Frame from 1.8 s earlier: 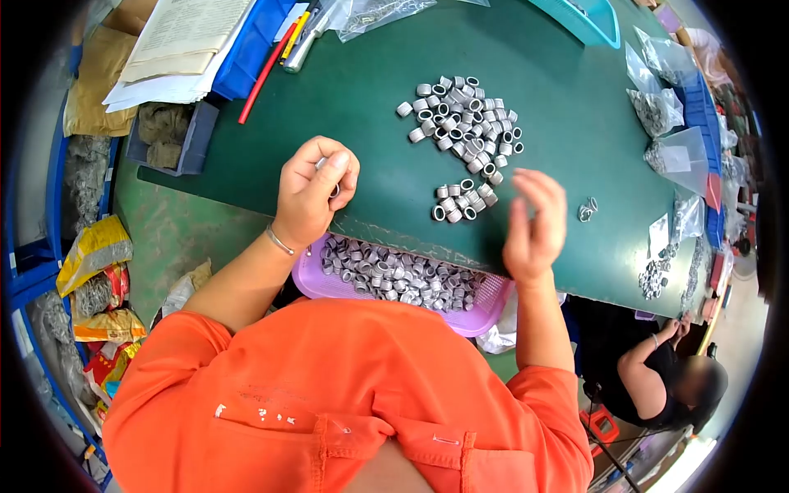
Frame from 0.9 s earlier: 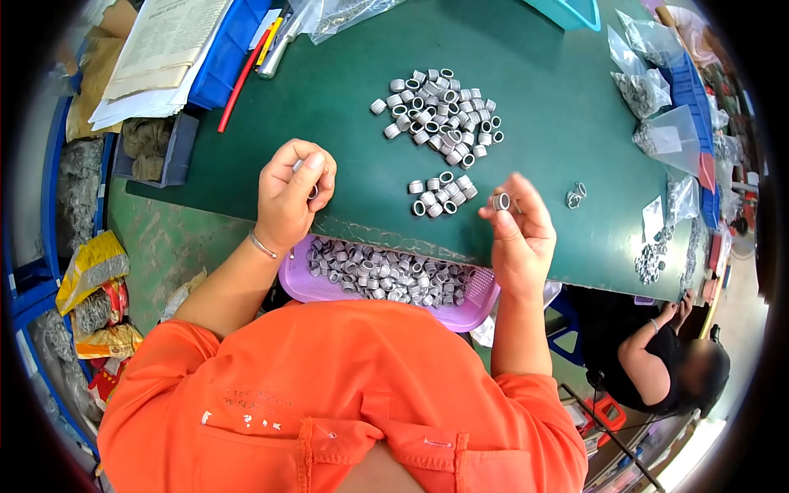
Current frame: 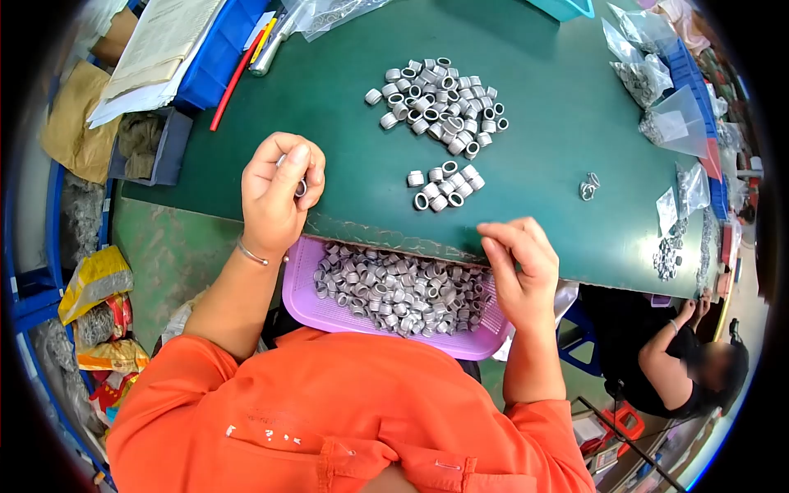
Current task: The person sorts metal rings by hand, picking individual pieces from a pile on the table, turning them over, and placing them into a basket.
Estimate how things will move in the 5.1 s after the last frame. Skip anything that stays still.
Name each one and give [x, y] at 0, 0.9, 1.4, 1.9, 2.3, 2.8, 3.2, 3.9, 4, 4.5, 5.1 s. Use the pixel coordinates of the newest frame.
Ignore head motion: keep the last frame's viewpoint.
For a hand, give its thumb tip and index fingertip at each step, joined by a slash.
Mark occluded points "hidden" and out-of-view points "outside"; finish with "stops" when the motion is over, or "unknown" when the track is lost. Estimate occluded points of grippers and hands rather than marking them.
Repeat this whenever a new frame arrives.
metal ring: [455, 200] [484, 233] hidden hidden hidden hidden hidden hidden hidden hidden hidden
metal ring: [465, 190] [465, 190] [465, 188] [486, 216] hidden hidden hidden hidden hidden hidden hidden
metal ring: [477, 182] [477, 182] [477, 182] [477, 182] [477, 182] [493, 196] [497, 205] hidden hidden hidden hidden
metal ring: [470, 173] [470, 173] [470, 173] [470, 173] [470, 173] [470, 173] [470, 173] [474, 175] [483, 184] [502, 215] hidden
metal ring: [446, 189] [446, 189] [446, 189] [446, 189] [446, 189] [446, 189] [446, 189] [446, 189] [446, 189] [446, 189] [462, 200]
left hand: [296, 145]/[307, 162] [306, 151]/[314, 167] [330, 170]/[330, 182] stops
right hand: [484, 240]/[482, 229] [497, 234]/[491, 214] [470, 201]/[477, 184] [497, 218]/[488, 195] [487, 262]/[479, 265] [493, 205]/[502, 169] [504, 216]/[508, 177] [476, 179]/[476, 162] [479, 191]/[482, 175] [509, 229]/[513, 199] [461, 211]/[466, 189]

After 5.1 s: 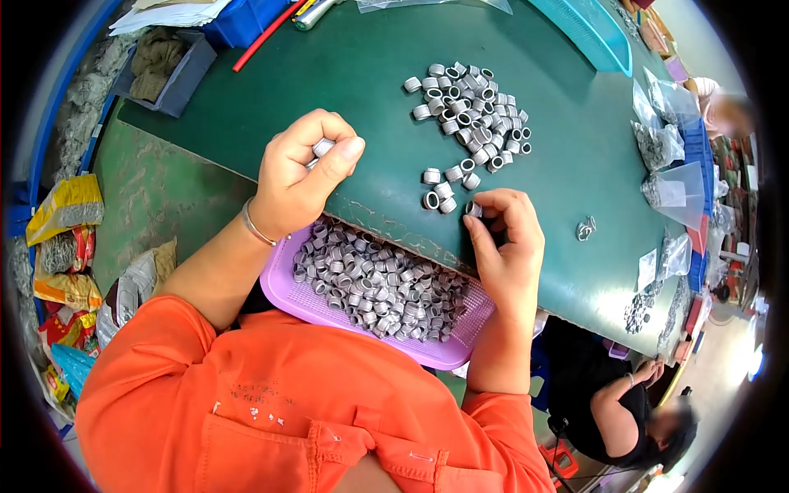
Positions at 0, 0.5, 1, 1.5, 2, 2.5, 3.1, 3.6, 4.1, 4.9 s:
handful of metal rings: [320, 150] [320, 150] [333, 165] [345, 174] [335, 162] [335, 162] [334, 163] [332, 162] [332, 165] [346, 163]
metal ring: [473, 210] [481, 225] [479, 225] hidden hidden hidden hidden hidden hidden hidden
metal ring: [448, 205] [448, 205] [448, 205] [448, 201] [465, 223] [484, 227] hidden hidden hidden hidden
metal ring: [430, 200] [430, 200] [430, 200] [430, 200] [430, 200] [430, 200] [446, 217] [466, 234] [469, 231] hidden
metal ring: [443, 190] [443, 190] [443, 190] [443, 190] [443, 190] [443, 190] [443, 190] [443, 190] [443, 190] [456, 209]
left hand: [352, 142]/[344, 155] [352, 142]/[344, 155] [376, 162]/[363, 169] [352, 138]/[378, 149] [332, 112]/[354, 141] [334, 113]/[354, 142] [332, 112]/[352, 142] [331, 113]/[350, 143] [332, 121]/[352, 142] [352, 117]/[372, 142]
right hand: [471, 220]/[482, 200] [483, 233]/[484, 207] [484, 232]/[478, 212] [459, 214]/[469, 196] [462, 233]/[484, 192] [509, 220]/[485, 209] [446, 223]/[452, 206] [462, 239]/[472, 218] [458, 239]/[478, 221] [441, 218]/[458, 193]

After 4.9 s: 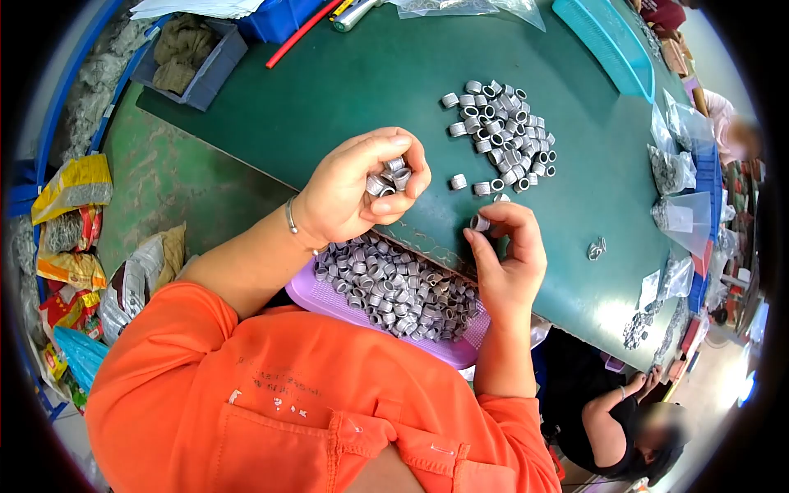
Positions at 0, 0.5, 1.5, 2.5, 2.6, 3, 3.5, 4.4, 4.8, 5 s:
handful of metal rings: [388, 179] [388, 179] [388, 179] [389, 178] [389, 178] [423, 217] [417, 211] stops
metal ring: [480, 223] [499, 233] hidden hidden hidden hidden hidden hidden hidden hidden
metal ring: [502, 198] [502, 198] [503, 232] [515, 253] [517, 251] [474, 235] hidden hidden hidden hidden
metal ring: [497, 185] [497, 185] [497, 185] [497, 185] [497, 185] [497, 185] [497, 185] [510, 239] hidden hidden
metal ring: [482, 189] [482, 189] [482, 189] [482, 189] [482, 189] [482, 189] [482, 189] [482, 189] [482, 189] [486, 205]
right hand: [469, 233]/[488, 212] [507, 243]/[507, 217] [496, 238]/[506, 217] [523, 258]/[517, 237] [526, 258]/[520, 236] [476, 246]/[484, 234] [485, 269]/[483, 249] [511, 249]/[520, 230] [486, 200]/[496, 182] [495, 215]/[498, 199]

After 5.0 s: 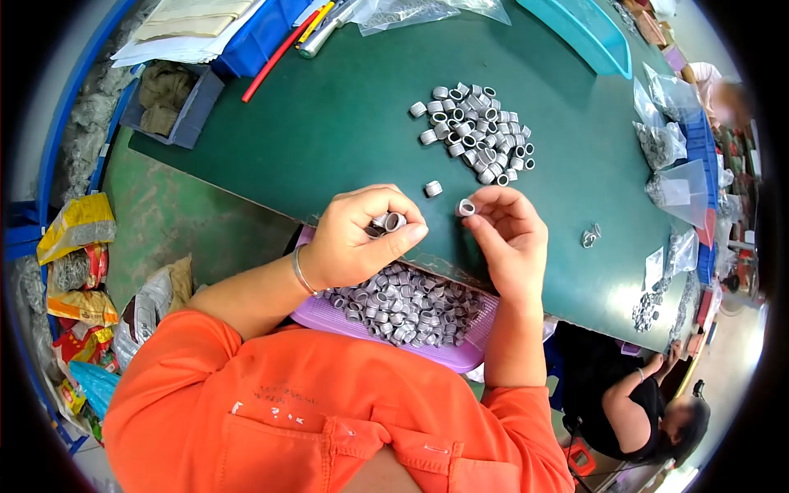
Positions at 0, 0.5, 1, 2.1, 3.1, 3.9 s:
handful of metal rings: [386, 223] [387, 215] [387, 215] [366, 198] stops
metal ring: [466, 207] [454, 264] [443, 307] hidden hidden hidden
metal ring: [433, 189] [433, 189] [433, 189] [439, 194] [461, 277] hidden
left hand: [418, 229]/[411, 225] [414, 223]/[408, 222] [416, 222]/[413, 219] [389, 192]/[394, 199] stops
right hand: [473, 215]/[473, 199] [494, 255]/[498, 244] [445, 314]/[447, 301] [433, 204]/[442, 181] [461, 291]/[469, 274] [452, 224]/[450, 190]

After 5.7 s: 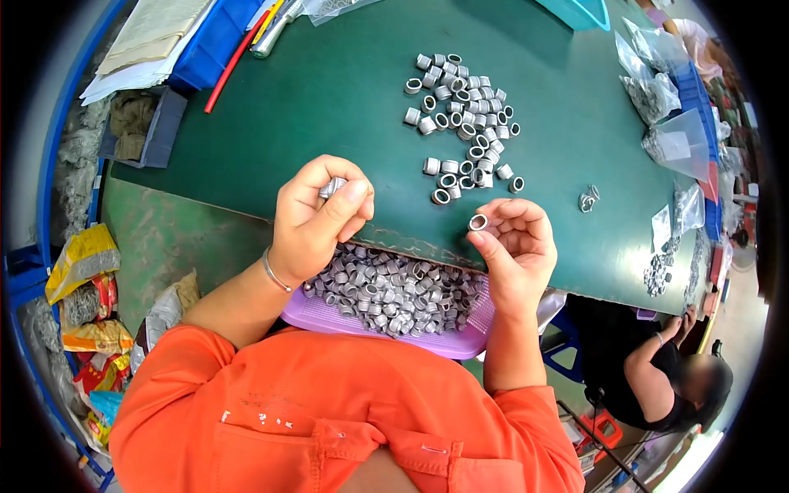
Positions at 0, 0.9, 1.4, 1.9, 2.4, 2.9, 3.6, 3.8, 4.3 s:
metal ring: [485, 180] [485, 180] [485, 200] [493, 233] hidden hidden hidden hidden hidden
metal ring: [477, 175] [477, 175] [477, 175] [477, 175] [490, 203] hidden hidden hidden hidden
metal ring: [466, 182] [466, 182] [466, 182] [466, 182] [466, 182] [466, 182] [488, 214] [490, 222] [489, 227]
right hand: [473, 234]/[499, 205] [476, 249]/[474, 247] [479, 211]/[494, 197] [500, 243]/[508, 219] [490, 213]/[504, 190] [481, 238]/[475, 227] [486, 228]/[494, 198] [486, 237]/[491, 206] [486, 241]/[499, 220]

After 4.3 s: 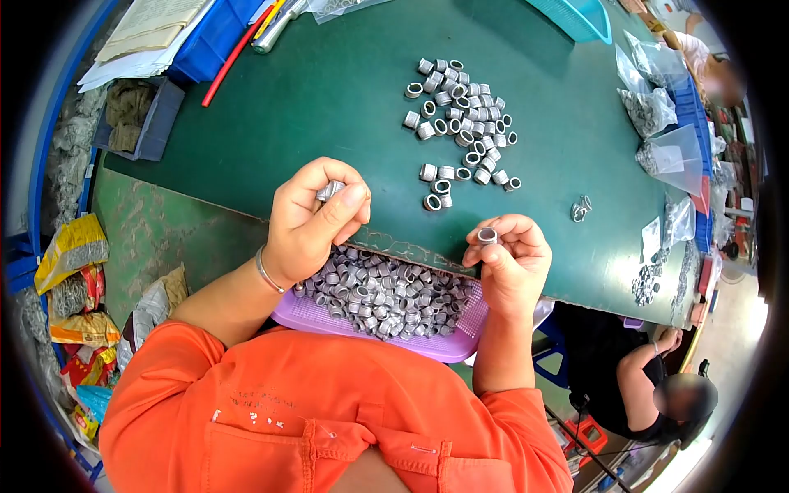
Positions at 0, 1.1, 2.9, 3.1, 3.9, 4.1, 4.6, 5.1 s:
metal ring: [432, 202] [476, 219] hidden hidden hidden hidden hidden hidden
metal ring: [428, 171] [428, 171] [428, 171] [423, 203] [426, 209] stops
metal ring: [441, 186] [441, 186] [441, 180] [442, 188] [444, 220] stops
metal ring: [464, 173] [464, 173] hidden hidden [482, 209] [479, 210] [474, 208] [478, 244]
right hand: [480, 248]/[494, 228] [473, 229]/[490, 198] [454, 193]/[442, 165] [438, 213]/[429, 188] [474, 213]/[502, 192] [471, 216]/[502, 192] [468, 220]/[497, 196] [490, 253]/[484, 230]

